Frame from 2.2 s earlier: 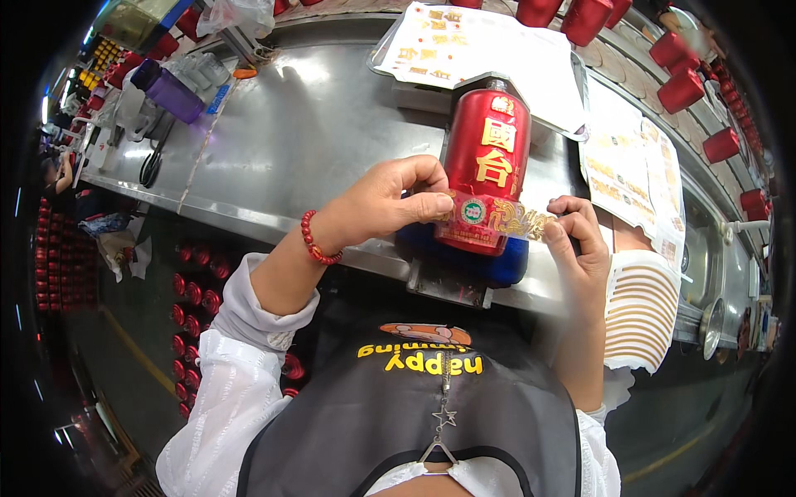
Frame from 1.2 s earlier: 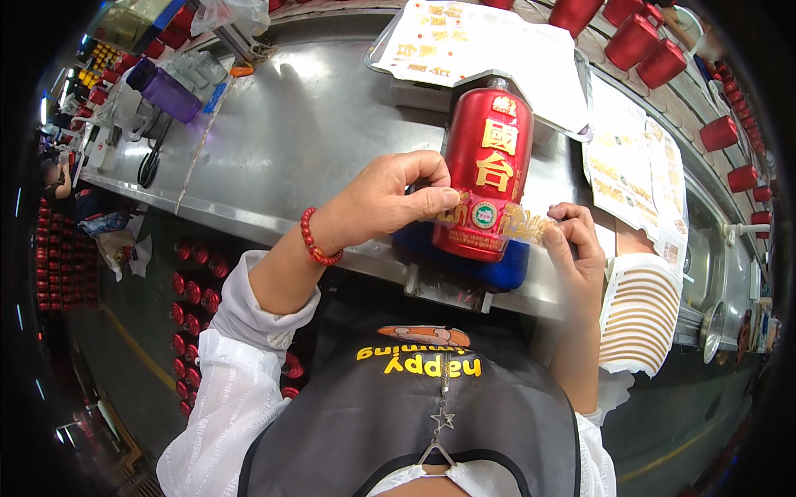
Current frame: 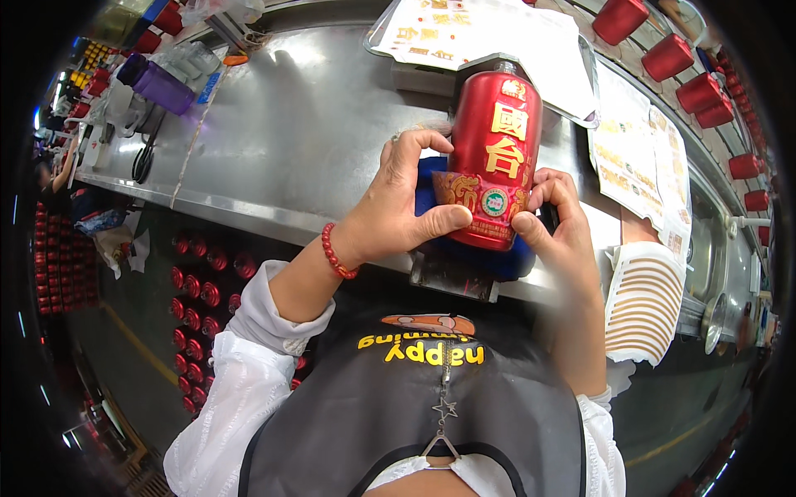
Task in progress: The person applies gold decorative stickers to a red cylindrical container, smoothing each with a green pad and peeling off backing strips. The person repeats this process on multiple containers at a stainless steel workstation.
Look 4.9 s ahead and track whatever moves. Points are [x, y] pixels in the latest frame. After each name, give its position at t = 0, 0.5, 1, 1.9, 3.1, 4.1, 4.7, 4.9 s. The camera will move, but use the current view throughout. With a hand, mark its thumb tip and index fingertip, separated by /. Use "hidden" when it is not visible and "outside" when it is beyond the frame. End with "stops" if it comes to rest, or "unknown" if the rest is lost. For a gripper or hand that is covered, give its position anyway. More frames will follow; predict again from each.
gold dragon sticker with green emblem: [494, 203] [493, 201] [492, 201] [494, 202] [505, 203] [470, 194] stops
left hand: [470, 214]/[444, 146] [473, 218]/[444, 144] [475, 223]/[444, 144] [465, 240]/[445, 144] [476, 243]/[462, 153] [475, 248]/[437, 148] stops
right hand: [508, 220]/[536, 212] [501, 235]/[533, 214] [502, 235]/[533, 215] [504, 233]/[535, 210] [499, 252]/[515, 207] [520, 230]/[525, 191] [532, 217]/[535, 213] [534, 216]/[535, 211]

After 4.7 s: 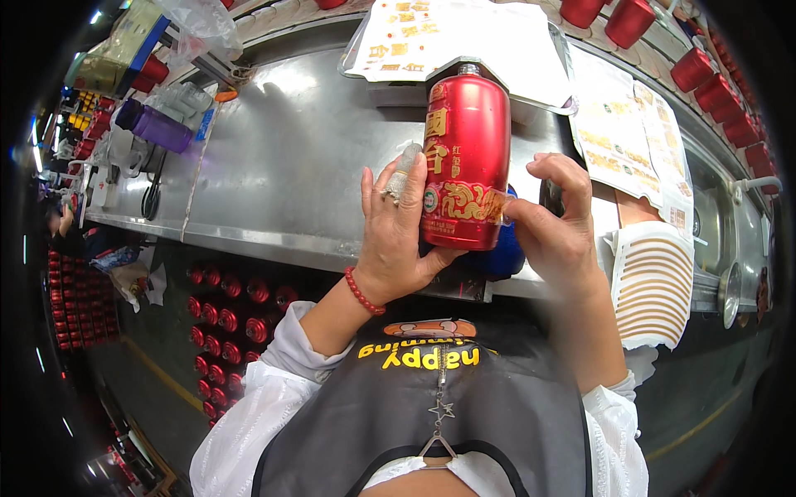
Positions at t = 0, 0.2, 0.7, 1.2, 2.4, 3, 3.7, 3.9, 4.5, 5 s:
gold dragon sticker with green emblem: [453, 200] [453, 201] [453, 201] [452, 199] [449, 197] [458, 199] [478, 200] [471, 196] [479, 196] [467, 198]
green smoothing pad: [551, 198] [551, 198] [537, 203] [524, 208] [539, 200] [537, 177] [487, 245] [523, 221] [527, 211] [531, 220]
left hand: [469, 251]/[418, 156] [470, 251]/[417, 156] [472, 250]/[420, 153] [469, 250]/[419, 156] [456, 243]/[409, 157] [464, 245]/[420, 154] [465, 243]/[418, 152] [468, 243]/[420, 153] [470, 204]/[420, 136] [463, 242]/[419, 164]
right hand: [516, 213]/[516, 209] [518, 212]/[516, 206] [554, 201]/[548, 172] [520, 183]/[527, 161] [516, 193]/[525, 178] [509, 201]/[509, 175] [498, 236]/[500, 217] [529, 194]/[529, 191] [539, 185]/[536, 176] [544, 197]/[540, 185]

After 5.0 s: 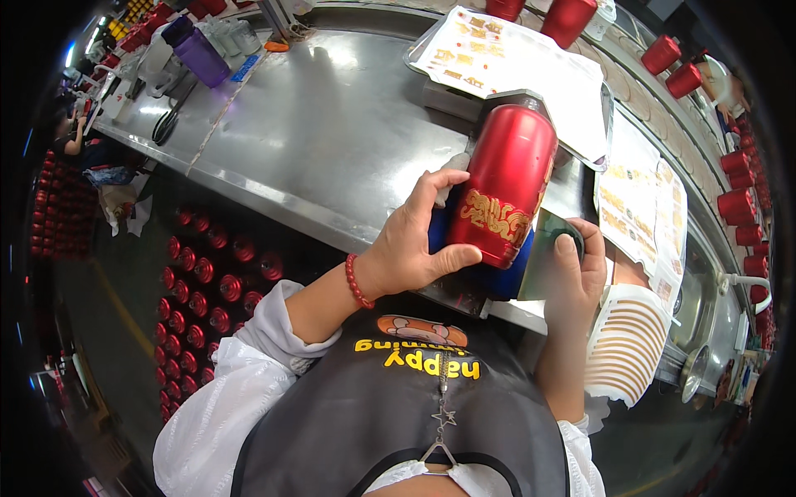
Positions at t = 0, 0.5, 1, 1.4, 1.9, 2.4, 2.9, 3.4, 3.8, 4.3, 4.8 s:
red bottle with gold characters: [504, 181] [504, 181] [505, 182] [505, 182] [505, 182] [505, 182] [505, 182] [504, 181] [504, 177] [503, 177] [528, 194]
gold dragon sticker with green emblem: [496, 217] [500, 218] [499, 219] [499, 220] [497, 218] [496, 217] [496, 217] [495, 217] [506, 220] [512, 221] [518, 223]
green smoothing pad: [549, 253] [550, 256] [535, 259] [532, 260] [532, 260] [532, 258] [531, 258] [555, 223] [502, 274] [498, 230] [592, 265]
left hand: [482, 256]/[461, 173] [465, 216]/[463, 195] [467, 199]/[457, 207] [469, 198]/[457, 207] [474, 196]/[459, 209] [470, 205]/[459, 213] [469, 215]/[468, 192] [476, 257]/[453, 177] [484, 261]/[465, 169] [485, 265]/[465, 169] [496, 260]/[479, 184]
right hand: [562, 237]/[559, 225] [559, 242]/[561, 229] [543, 241]/[544, 229] [540, 241]/[540, 229] [540, 241]/[539, 230] [539, 241]/[539, 231] [541, 239]/[538, 230] [542, 225]/[550, 211] [509, 260]/[515, 239] [504, 204]/[514, 195] [598, 251]/[597, 243]

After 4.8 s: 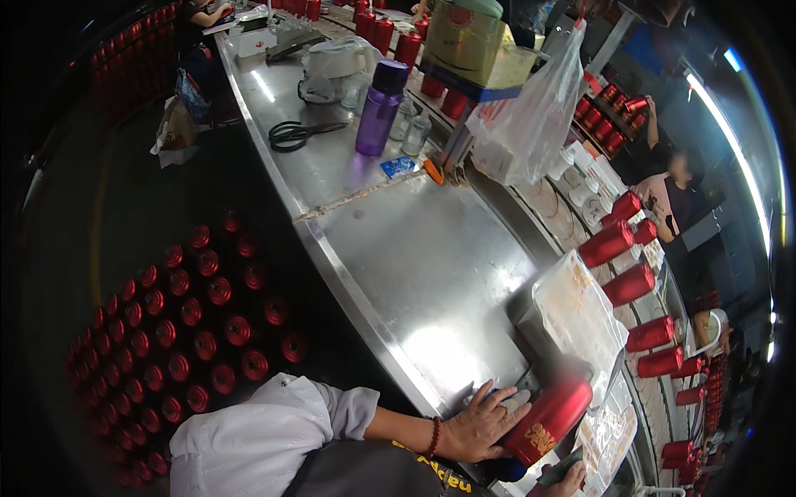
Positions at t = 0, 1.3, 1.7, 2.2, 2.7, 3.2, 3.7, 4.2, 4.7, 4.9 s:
green smoothing pad: [560, 471] [555, 471] [540, 468] [538, 469] [535, 470] [532, 470] [544, 457] [526, 460] [529, 461] [532, 458]
left hand: [511, 455]/[527, 405] [505, 447]/[533, 410] [498, 438]/[523, 408] [498, 434]/[522, 407] [495, 440]/[521, 412] [507, 453]/[548, 407] [504, 454]/[545, 402] [503, 457]/[547, 419] [515, 455]/[544, 454] [516, 452]/[544, 449]
right hand: [569, 464]/[568, 458] [548, 469]/[553, 460] [553, 464]/[551, 452] [554, 460]/[552, 448] [547, 464]/[548, 453] [546, 467]/[547, 458] [552, 453]/[559, 443] [539, 454]/[546, 444] [547, 453]/[550, 440] [547, 451]/[549, 440]

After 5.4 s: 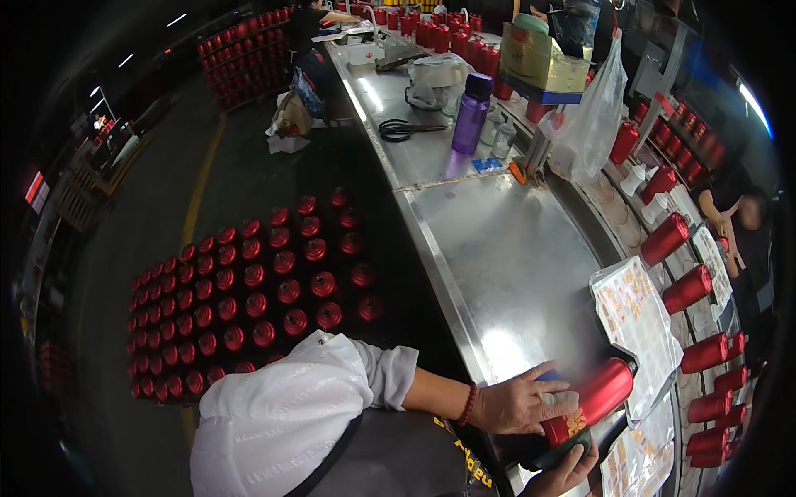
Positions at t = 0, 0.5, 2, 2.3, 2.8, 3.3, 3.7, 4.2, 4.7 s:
green smoothing pad: [563, 452] [563, 450] [578, 447] [570, 448] [573, 446] [558, 448] [565, 453] [568, 449] [592, 420]
left hand: [537, 435]/[574, 402] [535, 435]/[569, 390] [533, 437]/[574, 379] [531, 437]/[574, 376] [530, 439]/[576, 372] [513, 425]/[543, 422] [528, 439]/[552, 445] [603, 400]/[624, 394] [589, 416]/[610, 396]
right hand: [578, 445]/[583, 435] [577, 445]/[583, 436] [583, 443]/[592, 437] [579, 441]/[588, 434] [580, 441]/[588, 434] [563, 445]/[574, 437] [571, 449]/[581, 442] [575, 447]/[587, 439] outside

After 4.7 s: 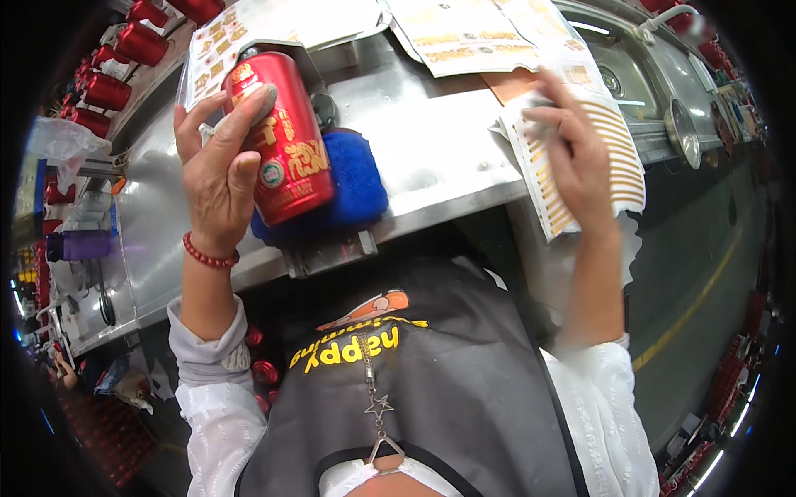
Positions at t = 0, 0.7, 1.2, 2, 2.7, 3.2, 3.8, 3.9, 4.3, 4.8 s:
gold dragon sticker with green emblem: [276, 173] [268, 172] [297, 163] stops
thin gold sticker strip: hidden hidden [445, 172] [316, 204] [320, 202] [322, 200] [331, 198] [334, 197] [337, 196] [344, 194]
left hand: [263, 154]/[267, 98] [293, 225]/[235, 176] [314, 212]/[251, 163] [291, 216]/[282, 220] [286, 208]/[259, 193] [289, 201]/[260, 185] [306, 234]/[294, 226] [312, 238]/[312, 230] [309, 236]/[317, 221] [317, 245]/[326, 242]
right hand: [548, 131]/[525, 108] [539, 86]/[541, 85] [458, 142]/[461, 139] [337, 199]/[348, 189] [343, 192]/[368, 184] [347, 191]/[367, 184] [344, 190]/[362, 183] [343, 190]/[364, 185] [352, 197]/[371, 183] [367, 194]/[382, 181]

